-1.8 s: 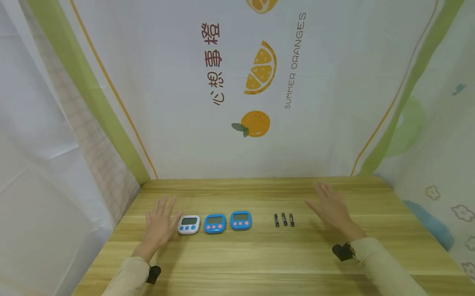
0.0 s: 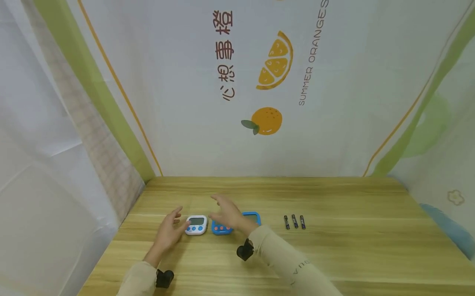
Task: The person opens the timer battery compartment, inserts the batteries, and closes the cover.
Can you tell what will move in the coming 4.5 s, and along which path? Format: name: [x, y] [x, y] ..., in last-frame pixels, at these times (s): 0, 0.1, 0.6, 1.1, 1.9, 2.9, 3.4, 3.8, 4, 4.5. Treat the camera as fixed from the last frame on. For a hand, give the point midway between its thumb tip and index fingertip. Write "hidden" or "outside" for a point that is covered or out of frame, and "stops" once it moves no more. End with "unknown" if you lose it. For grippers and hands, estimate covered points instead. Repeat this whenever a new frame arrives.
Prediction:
white digital timer: [196, 224] [196, 224] [196, 224] [195, 224] [191, 225] [187, 224] [196, 215] [209, 209] [217, 208] [243, 209]
left hand: [182, 214] [182, 215] [184, 221] [187, 225] [184, 227] [178, 226] [186, 218] [199, 212] [208, 212] [233, 213]
right hand: [206, 205] [203, 207] [196, 212] [192, 218] [191, 223] [188, 224] [197, 215] [210, 210] [218, 208] [245, 209]

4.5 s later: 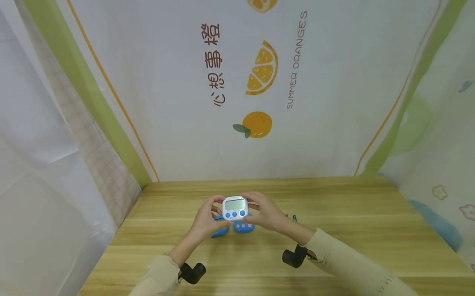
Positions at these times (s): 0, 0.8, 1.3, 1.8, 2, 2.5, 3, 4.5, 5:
white digital timer: [235, 208] [262, 219] [260, 218] [259, 214] [260, 213] [260, 215] [260, 212] [260, 214] [260, 217]
white battery cover: hidden hidden hidden hidden hidden [260, 209] [260, 204] [268, 212] [268, 216]
left hand: [226, 212] [252, 222] [251, 219] [249, 215] stops
right hand: [236, 209] [265, 219] [265, 218] [264, 217] [264, 217] [265, 217] [264, 216] [264, 213] [264, 217]

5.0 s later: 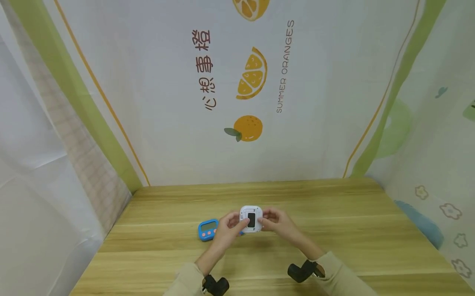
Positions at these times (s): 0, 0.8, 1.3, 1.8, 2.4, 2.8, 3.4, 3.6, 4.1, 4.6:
white battery cover: [259, 218] [257, 215] [259, 210] [261, 212] [263, 215] [264, 217] [264, 216] [266, 214] [270, 232] [270, 255]
left hand: [244, 217] [242, 212] [244, 206] [245, 208] [243, 209] [244, 212] [243, 213] [240, 212] [235, 211] [236, 210]
right hand: [255, 219] [252, 213] [254, 209] [256, 211] [256, 213] [257, 214] [260, 215] [262, 212] [266, 230] [265, 252]

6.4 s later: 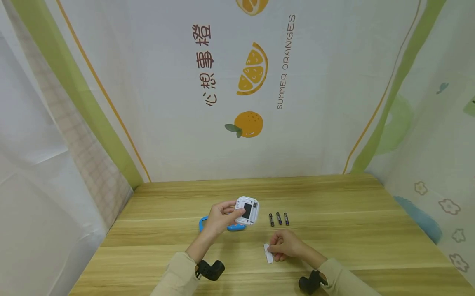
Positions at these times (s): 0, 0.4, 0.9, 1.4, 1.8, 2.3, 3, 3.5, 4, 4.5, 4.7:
black AAA battery: [286, 219] [286, 219] [286, 219] [286, 219] [286, 219] [287, 218] [288, 217] [287, 213] [273, 215] [261, 217] [259, 218]
right hand: [266, 250] [266, 250] [273, 238] [282, 218] [283, 218] [282, 218] [283, 220] [283, 215] [268, 216] [257, 219] [254, 220]

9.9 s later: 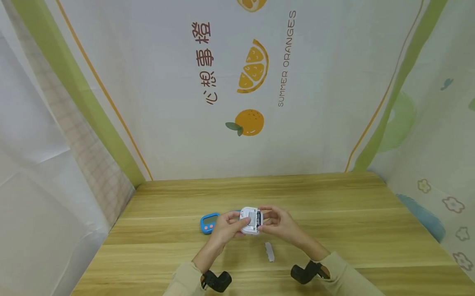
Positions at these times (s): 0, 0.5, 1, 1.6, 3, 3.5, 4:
white battery cover: [269, 252] [269, 252] [269, 252] [269, 252] [270, 249] [271, 244] [267, 227]
right hand: [254, 219] [254, 220] [260, 218] [265, 239] [264, 250] [265, 239] [262, 219]

